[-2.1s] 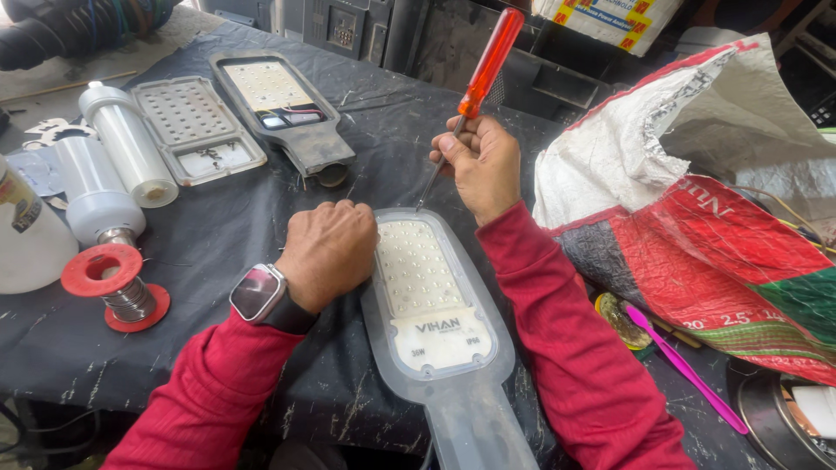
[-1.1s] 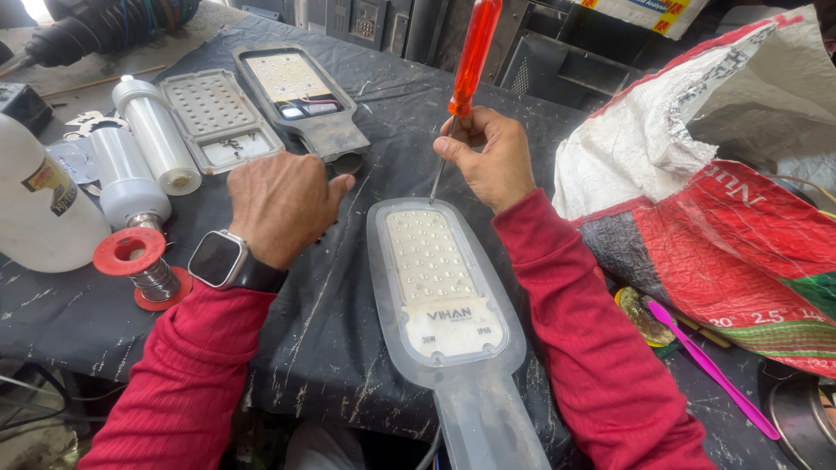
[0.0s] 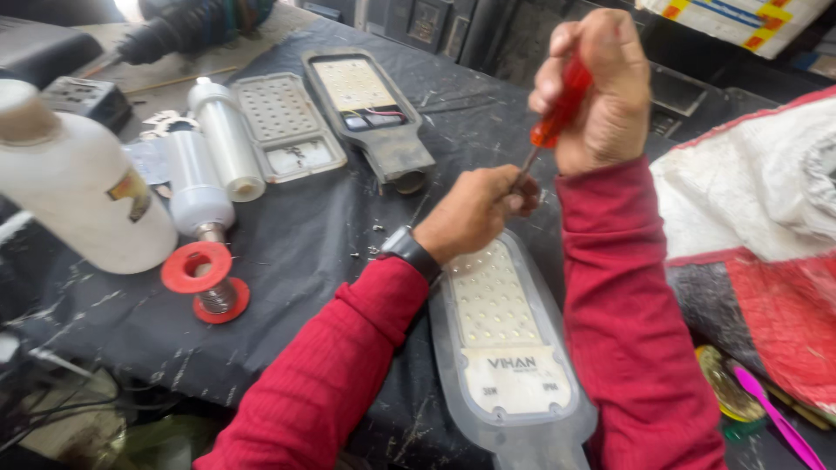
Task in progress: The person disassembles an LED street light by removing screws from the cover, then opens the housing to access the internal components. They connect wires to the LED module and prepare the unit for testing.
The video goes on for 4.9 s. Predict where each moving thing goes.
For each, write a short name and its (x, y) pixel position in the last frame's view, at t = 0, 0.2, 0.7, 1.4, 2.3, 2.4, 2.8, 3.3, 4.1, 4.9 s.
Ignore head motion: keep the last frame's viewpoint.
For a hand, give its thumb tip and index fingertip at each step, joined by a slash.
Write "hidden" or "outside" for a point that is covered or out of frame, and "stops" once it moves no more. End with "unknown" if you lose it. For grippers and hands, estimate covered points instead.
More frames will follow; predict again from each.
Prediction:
screwdriver with translucent red-orange handle: (549, 128) (558, 128) (559, 125) (567, 126) (637, 89) (648, 84) (568, 115) (531, 128) (497, 124) (475, 120)
left hand: (523, 197)/(532, 192) (531, 206)/(520, 196) (515, 209)/(518, 202) (497, 230)/(490, 226) (492, 226)/(469, 228) (494, 225)/(469, 230) (434, 187)/(397, 204) (387, 218)/(358, 216) (475, 211)/(466, 210) (481, 187)/(454, 188)
right hand: (665, 18)/(576, 59) (649, 44)/(546, 73) (529, 153)/(539, 125) (520, 164)/(527, 151) (587, 123)/(590, 109) (594, 120)/(596, 105) (521, 149)/(530, 136) (494, 162)/(503, 147) (533, 16)/(517, 27) (515, 67)/(466, 86)

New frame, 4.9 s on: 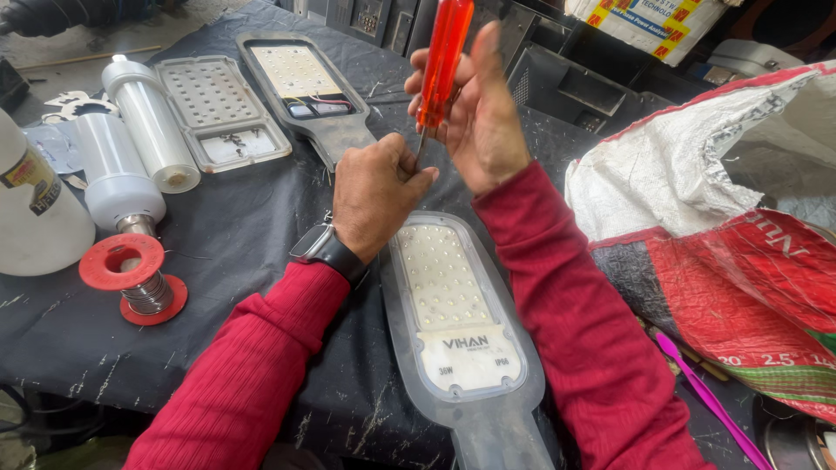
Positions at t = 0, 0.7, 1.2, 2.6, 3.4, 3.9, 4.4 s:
screwdriver with translucent red-orange handle: (432, 104) (450, 105) (447, 109) (514, 209) (509, 216) stops
red, white and green woven sack: (725, 242) (725, 242) (725, 242) (725, 242) (757, 258) (812, 264) (758, 244)
left hand: (435, 175)/(409, 176) (433, 201)/(407, 170) (430, 210)/(408, 172) (416, 219)/(382, 215) (412, 192)/(420, 190) (403, 194)/(388, 181) (485, 432)/(464, 365)
right hand: (470, 53)/(421, 71) (421, 151)/(425, 132) (423, 155)/(424, 135) (536, 232)/(556, 217) (601, 208)/(609, 201) (611, 211)/(612, 203) (622, 307)/(632, 306)

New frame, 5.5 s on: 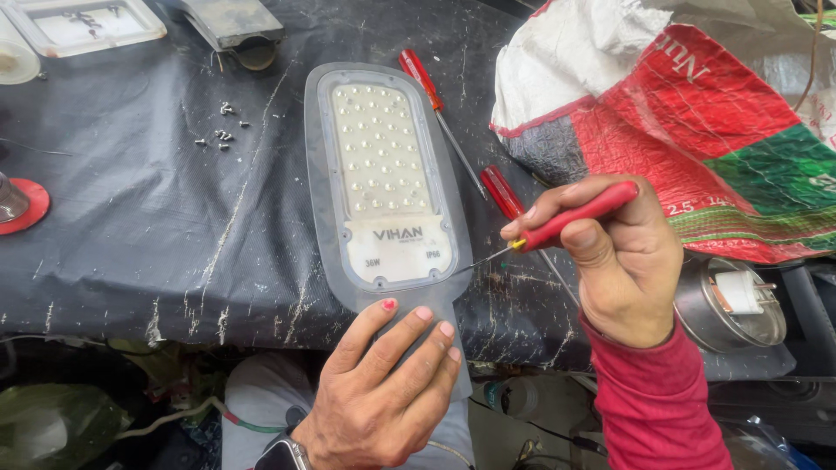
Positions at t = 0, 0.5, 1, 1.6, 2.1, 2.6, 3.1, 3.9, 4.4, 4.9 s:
clear VIHAN lens cover: (388, 183) (388, 183) (388, 183) (388, 183) (418, 138) (304, 47) (174, 129) (174, 164) (194, 170) (194, 170)
grey LED street light housing: (398, 235) (398, 235) (398, 235) (398, 235) (398, 235) (398, 235) (398, 235) (418, 214) (440, 181) (438, 185)
thin pry tool with red and yellow handle: (542, 235) (548, 313) (526, 377) (504, 362) (573, 326) (542, 200) (525, 158) (525, 166) stops
left hand: (445, 370)/(450, 356) (442, 372)/(448, 354) (437, 395)/(449, 357) (435, 333)/(429, 287) (406, 148)/(414, 147) (245, 58)/(263, 41) (161, 225)/(177, 191) (177, 268)/(158, 207) (350, 350)/(306, 304) (386, 351)/(386, 333)
right hand: (573, 225)/(568, 204) (499, 321)/(521, 296) (478, 359)/(495, 341) (486, 349)/(482, 337) (539, 296)/(563, 278) (539, 194)/(533, 172) (535, 175)/(539, 140) (483, 207)/(461, 180) (514, 180)/(498, 145) (490, 174)/(468, 160)

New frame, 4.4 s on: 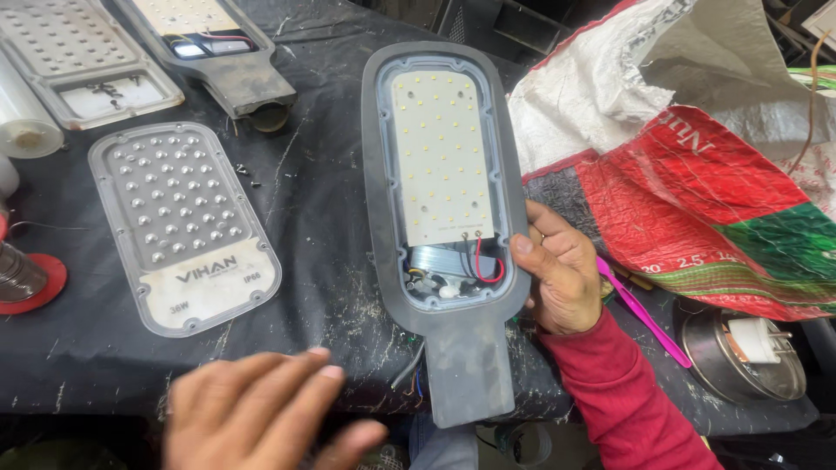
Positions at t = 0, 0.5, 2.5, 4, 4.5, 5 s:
grey LED street light housing: (447, 235) (444, 245) (457, 284) stops
left hand: (363, 414)/(320, 367) (398, 413)/(399, 395) outside outside outside (425, 456)/(427, 433)
right hand: (520, 239)/(502, 202) (495, 230)/(473, 214) (398, 450)/(385, 462) outside/(393, 469) outside (439, 444)/(435, 424)

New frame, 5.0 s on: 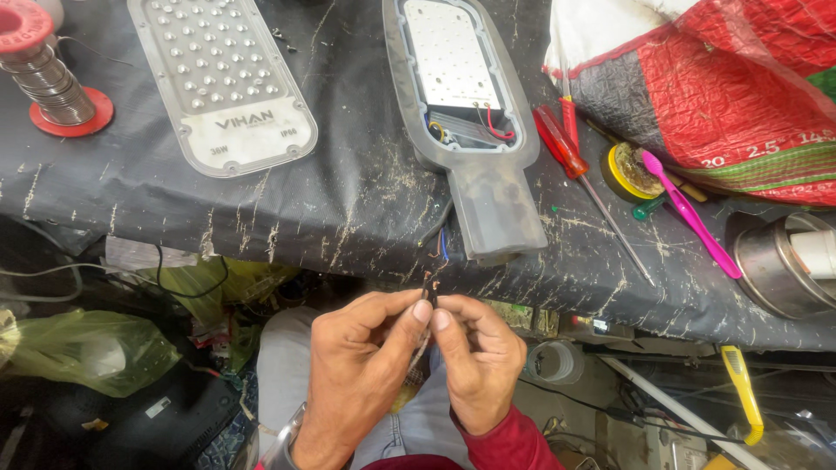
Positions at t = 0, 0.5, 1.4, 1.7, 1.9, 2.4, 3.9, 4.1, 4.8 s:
left hand: (424, 313)/(429, 296) (420, 286)/(425, 281) (415, 294)/(419, 295) (416, 297)/(420, 290) (413, 299)/(417, 291) (412, 297)/(416, 294) (411, 299)/(415, 294) (413, 296)/(415, 295) (414, 288)/(418, 289)

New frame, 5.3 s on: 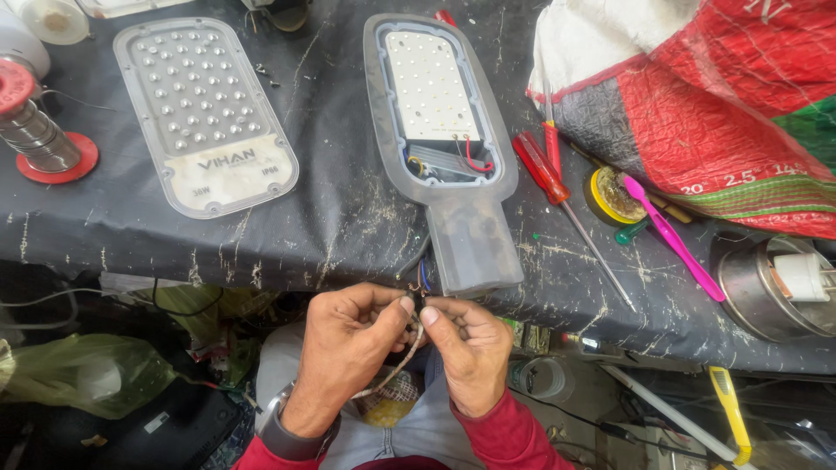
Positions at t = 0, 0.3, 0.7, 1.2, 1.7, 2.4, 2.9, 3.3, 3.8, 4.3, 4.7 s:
left hand: (406, 301)/(411, 303) (404, 306)/(410, 308) (406, 310)/(410, 310) stops
right hand: (429, 314)/(427, 302) (428, 317)/(424, 307) (429, 322)/(424, 312) stops

